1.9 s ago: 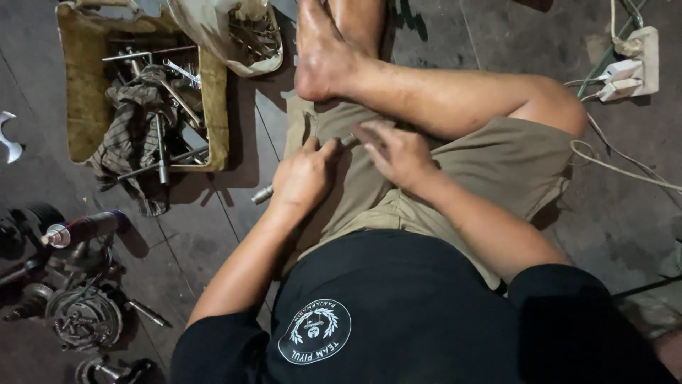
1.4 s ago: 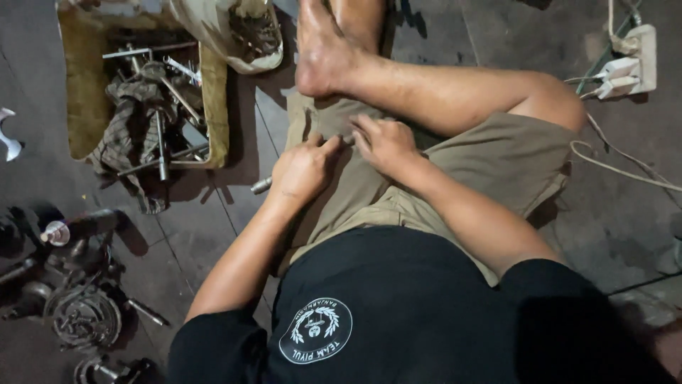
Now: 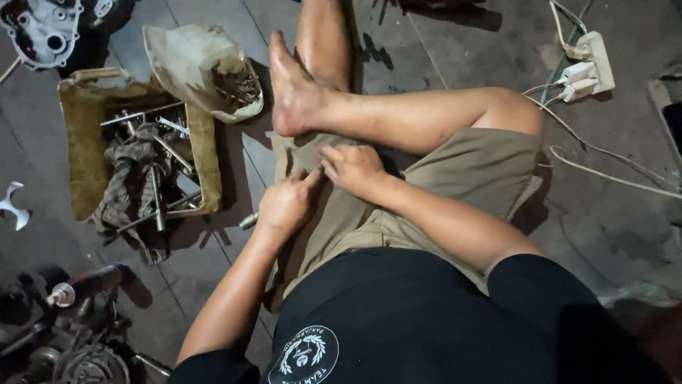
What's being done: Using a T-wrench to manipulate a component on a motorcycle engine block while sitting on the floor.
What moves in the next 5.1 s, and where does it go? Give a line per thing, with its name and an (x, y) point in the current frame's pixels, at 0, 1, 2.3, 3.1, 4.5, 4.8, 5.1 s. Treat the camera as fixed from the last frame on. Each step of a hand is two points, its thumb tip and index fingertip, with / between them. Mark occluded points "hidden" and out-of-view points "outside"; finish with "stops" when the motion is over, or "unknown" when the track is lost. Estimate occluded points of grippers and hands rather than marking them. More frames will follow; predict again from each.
right hand: (325, 164)/(325, 154) (332, 170)/(332, 156) (334, 160)/(329, 148) (340, 162)/(341, 151) (336, 172)/(339, 159) stops

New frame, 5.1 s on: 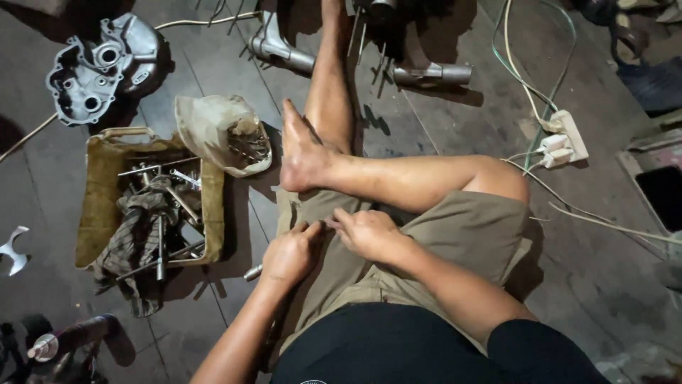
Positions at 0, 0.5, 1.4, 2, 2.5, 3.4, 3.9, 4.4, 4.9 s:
steel shaft: (289, 249) (288, 250) (288, 257) (282, 263) (277, 264) (283, 264) (278, 262) (287, 261) (300, 267)
small brown abrasive stone: (332, 221) (332, 223) (331, 228) (315, 234) (309, 230) (322, 238) (318, 222) (327, 224) (340, 231)
left hand: (313, 244)/(318, 231) (315, 247)/(318, 230) (316, 251)/(315, 238) (309, 251)/(308, 242) (309, 248)/(305, 241) (314, 254)/(310, 242) (301, 259)/(308, 240) (316, 253)/(314, 236) (318, 257)/(319, 245)
right hand: (336, 230)/(341, 218) (335, 230)/(341, 221) (332, 233)/(337, 225) (320, 238)/(315, 221) (315, 235)/(313, 218) (330, 246)/(324, 229) (324, 236)/(324, 220) (332, 236)/(327, 211) (329, 239)/(334, 229)

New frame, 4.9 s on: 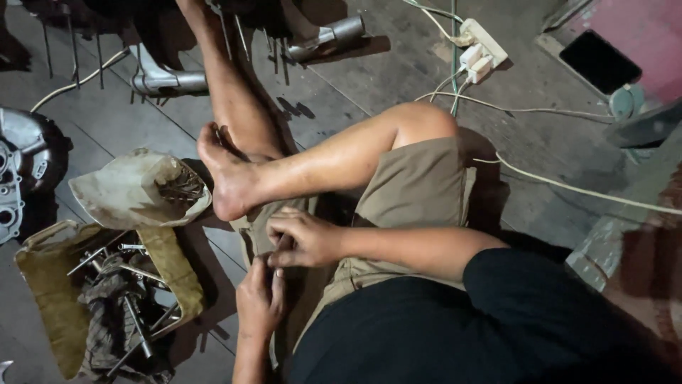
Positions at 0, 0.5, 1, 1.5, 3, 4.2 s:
steel shaft: (263, 290) (270, 286) (276, 281) (270, 241) (258, 275) (270, 273)
small brown abrasive stone: (285, 242) (289, 240) (404, 381) (390, 176) (261, 251) (270, 244)
left hand: (279, 272)/(275, 260) (277, 264)/(273, 253) (283, 259)/(277, 254) (282, 216)/(270, 209) (266, 257)/(270, 248) (278, 255)/(270, 244)
right hand: (277, 255)/(278, 242) (288, 256)/(287, 248) outside/(391, 383) (323, 365)/(302, 342) (210, 200)/(198, 147) (269, 258)/(259, 244)

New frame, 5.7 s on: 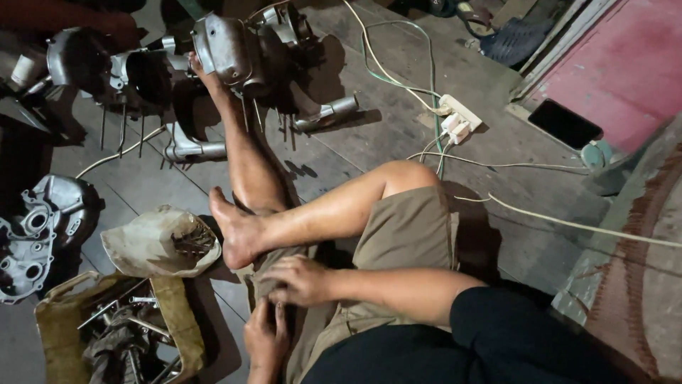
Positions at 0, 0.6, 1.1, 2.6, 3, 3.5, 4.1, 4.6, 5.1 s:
steel shaft: (272, 323) (271, 315) (270, 296) (285, 236) stops
small brown abrasive stone: (277, 286) (277, 279) (287, 247) (281, 217) (286, 239) (284, 218) (286, 237) (286, 230) (285, 238)
left hand: (279, 308)/(272, 296) (279, 305)/(273, 289) (280, 284)/(275, 278) (282, 247)/(283, 233) (283, 250)/(289, 239) (283, 253)/(290, 237) (285, 253)/(292, 243) (281, 252)/(290, 239) (274, 247)/(289, 242)
right hand: (272, 299)/(260, 284) (280, 301)/(261, 269) (289, 255)/(274, 243) (289, 229)/(284, 219) (286, 238)/(281, 234) (289, 229)/(283, 222) (292, 243)/(283, 237) stops

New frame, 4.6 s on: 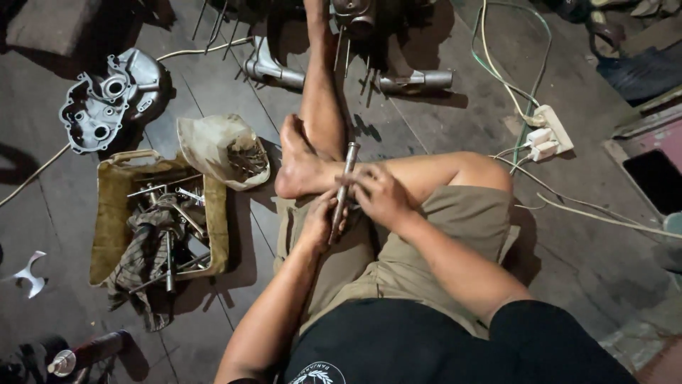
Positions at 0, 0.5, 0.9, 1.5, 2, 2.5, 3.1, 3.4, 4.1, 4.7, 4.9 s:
small brown abrasive stone: (348, 180) (343, 187) (347, 181) (337, 198) (347, 170) (335, 197) (336, 201) (333, 208) (342, 199) (346, 191) (344, 191)
left hand: (332, 200)/(343, 191) (328, 193)/(341, 193) (318, 187)/(343, 195) (317, 187)/(344, 194) (313, 187)/(343, 188) (312, 186)/(342, 196) (312, 187)/(342, 191) (311, 187)/(340, 191) (304, 189)/(341, 187) (329, 196)/(340, 183) (330, 200)/(338, 177)
right hand: (355, 188)/(347, 180) (352, 193)/(343, 185) (352, 190)/(345, 178) (345, 200)/(338, 194) (352, 183)/(344, 175) (345, 201)/(337, 192) (337, 207)/(331, 201) (336, 214)/(335, 206) (346, 199)/(336, 196) (324, 215)/(328, 195) (325, 217)/(329, 196)

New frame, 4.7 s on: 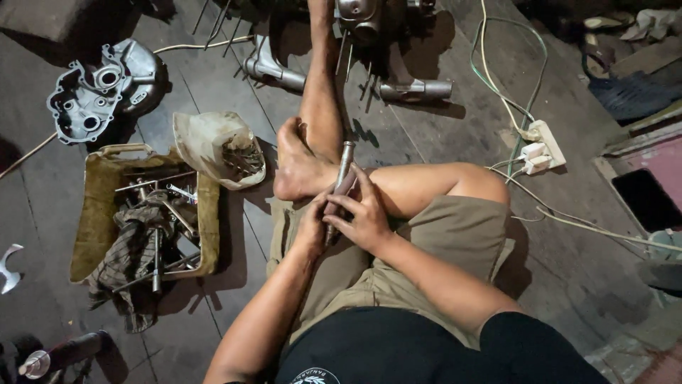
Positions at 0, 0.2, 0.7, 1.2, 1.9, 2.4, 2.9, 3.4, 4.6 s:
small brown abrasive stone: (345, 194) (343, 194) (335, 212) (332, 216) (327, 225) (339, 204) (339, 192) (328, 222) (328, 215)
left hand: (327, 198)/(338, 186) (329, 203)/(337, 180) (329, 202)/(332, 180) (325, 199)/(330, 184) (323, 197)/(330, 184) (325, 199)/(330, 182) (328, 197)/(334, 181) (323, 201)/(329, 184) (323, 199)/(326, 178)
right hand: (322, 217)/(327, 197) (323, 219)/(328, 198) (327, 235)/(329, 197) (328, 240)/(330, 204) (322, 246)/(323, 208) (326, 233)/(331, 198) (326, 224)/(332, 190) (320, 239)/(319, 207) (322, 236)/(321, 201)

